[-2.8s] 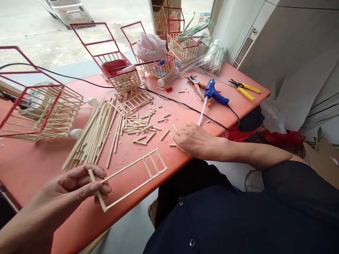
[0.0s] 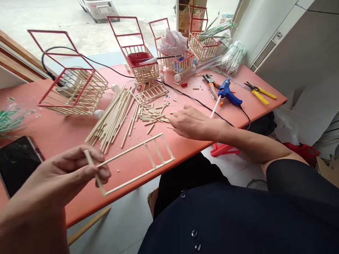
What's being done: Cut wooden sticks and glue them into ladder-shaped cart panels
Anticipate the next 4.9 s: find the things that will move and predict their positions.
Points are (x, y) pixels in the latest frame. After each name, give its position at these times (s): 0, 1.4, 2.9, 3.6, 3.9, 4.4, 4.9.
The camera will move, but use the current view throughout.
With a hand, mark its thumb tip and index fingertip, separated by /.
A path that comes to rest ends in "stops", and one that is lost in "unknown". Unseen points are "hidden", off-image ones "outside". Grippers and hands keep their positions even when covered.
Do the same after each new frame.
ladder-shaped wooden stick panel: (133, 164) (166, 146) (169, 143) stops
blue hot glue gun: (226, 91) (226, 91) (226, 91) (267, 67) (248, 74) (203, 104) (201, 105)
left hand: (117, 160)/(107, 157) (153, 141)/(146, 138) (172, 118)/(169, 116) (170, 115)/(167, 115) (169, 112)/(164, 112) (170, 117)/(171, 117) (170, 118)/(172, 118)
right hand: (173, 124)/(174, 128) (283, 47)/(275, 77) (228, 100)/(232, 92) (255, 75)/(248, 75) (238, 81)/(230, 89) (200, 113)/(199, 120) (198, 115)/(200, 123)

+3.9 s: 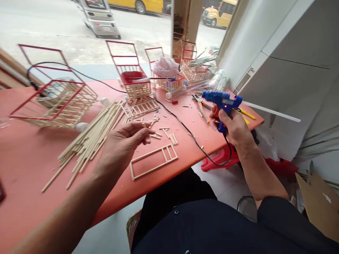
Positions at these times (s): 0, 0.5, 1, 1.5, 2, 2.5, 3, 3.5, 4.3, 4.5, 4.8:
blue hot glue gun: (222, 102) (182, 125) (181, 126) (181, 126) (180, 126) (185, 121) (185, 129) (190, 139) (185, 141) stops
short wooden stick: (152, 133) (154, 134) (154, 135) (154, 134) (154, 135) (154, 136) (144, 126) (149, 134) stops
left hand: (153, 130)/(149, 129) (155, 134)/(157, 134) (155, 135)/(157, 135) (155, 135)/(157, 134) (155, 135)/(157, 134) (155, 135)/(155, 135) (150, 124)/(145, 127) (141, 130)/(136, 132) (144, 128)/(135, 136) (142, 130)/(135, 135) (143, 127)/(135, 136)
right hand: (216, 106)/(212, 110) (182, 133)/(184, 137) (181, 134)/(185, 140) (181, 134)/(183, 137) (180, 134)/(187, 139) (186, 131)/(185, 136) (181, 137)/(183, 139) (184, 146)/(184, 146) (180, 146)/(184, 146) stops

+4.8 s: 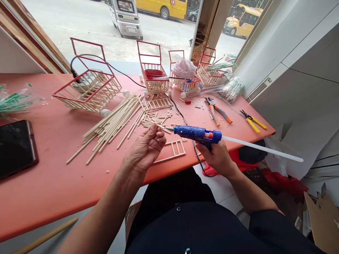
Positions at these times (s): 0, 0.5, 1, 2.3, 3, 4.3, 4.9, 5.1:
blue hot glue gun: (201, 135) (200, 136) (201, 136) (222, 115) stops
short wooden stick: (165, 129) (166, 129) (164, 129) hidden (169, 147) (171, 141) (165, 143) (165, 143)
left hand: (161, 120)/(153, 127) (156, 125)/(155, 126) (161, 121)/(157, 127) (170, 135)/(162, 141) (174, 144)/(165, 143) (160, 140)/(159, 144) (162, 142)/(159, 143) (162, 142)/(159, 144)
right hand: (193, 143)/(196, 145) (194, 144)/(193, 143) (194, 143)/(195, 143) (222, 122)/(228, 113) (166, 151)/(169, 148) (172, 143)/(175, 146) (167, 143)/(168, 145) (167, 142)/(168, 145)

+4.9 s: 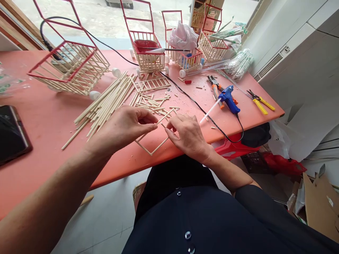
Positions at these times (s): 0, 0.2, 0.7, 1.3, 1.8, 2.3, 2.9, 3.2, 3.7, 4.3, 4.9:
ladder-shaped wooden stick panel: (160, 132) (160, 132) (159, 132) (159, 136) (158, 121) (168, 118) (173, 121) (173, 122) (176, 121) (176, 120) (162, 127)
short wooden stick: (164, 127) (164, 127) (163, 129) (165, 133) (163, 117) (168, 115) (172, 118) (172, 119) (175, 119) (175, 118) (166, 126)
left hand: (160, 126)/(158, 127) (160, 126)/(157, 127) (158, 127)/(156, 131) (158, 130)/(156, 134) (155, 117)/(151, 116) (161, 118)/(157, 115) (167, 122)/(163, 120) (167, 123)/(164, 120) (169, 123)/(167, 122) (171, 122)/(167, 120) (162, 124)/(158, 122)
right hand: (167, 127)/(167, 130) (166, 127)/(167, 129) (165, 128)/(166, 131) (171, 122)/(177, 128) (169, 126)/(171, 118) (165, 120)/(167, 119) (169, 116)/(173, 124) (169, 115)/(174, 124) (172, 114)/(174, 122) (174, 116)/(173, 123) (193, 112)/(185, 113)

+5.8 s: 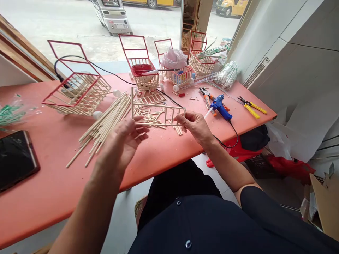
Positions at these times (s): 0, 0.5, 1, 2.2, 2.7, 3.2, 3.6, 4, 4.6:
ladder-shaped wooden stick panel: (158, 116) (152, 120) (154, 121) (152, 123) (155, 123) (158, 124) stops
short wooden stick: (165, 116) (159, 119) (160, 120) (159, 123) (161, 123) (164, 124) stops
left hand: (139, 115)/(141, 118) (166, 122)/(159, 125) (168, 125)/(160, 128) (157, 119)/(154, 122) (161, 127)/(152, 128) (163, 128)/(156, 130) stops
right hand: (174, 114)/(175, 122) (166, 119)/(172, 128) (166, 120)/(174, 129) (165, 121)/(172, 129) (166, 121)/(169, 128) (166, 119)/(174, 127) (166, 118)/(169, 122) (169, 116)/(172, 120) (170, 116)/(172, 123)

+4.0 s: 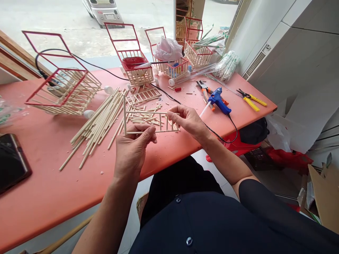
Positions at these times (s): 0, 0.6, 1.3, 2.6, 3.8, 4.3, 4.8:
ladder-shaped wooden stick panel: (151, 123) (151, 123) (148, 126) (163, 145) stops
short wooden stick: (160, 122) (160, 122) (156, 124) (167, 143) (165, 146) stops
short wooden stick: hidden hidden hidden hidden (179, 119) (161, 139) hidden
left hand: (160, 127)/(152, 128) (160, 126)/(152, 129) (161, 125)/(155, 126) (137, 147)/(139, 137) (140, 139)/(142, 141) (157, 137)/(162, 142) (155, 142)/(164, 147)
right hand: (163, 113)/(168, 116) (164, 112)/(168, 119) (159, 122)/(169, 129) (168, 134)/(168, 130) (184, 119)/(183, 121) (160, 144)/(167, 148) (166, 133)/(172, 137)

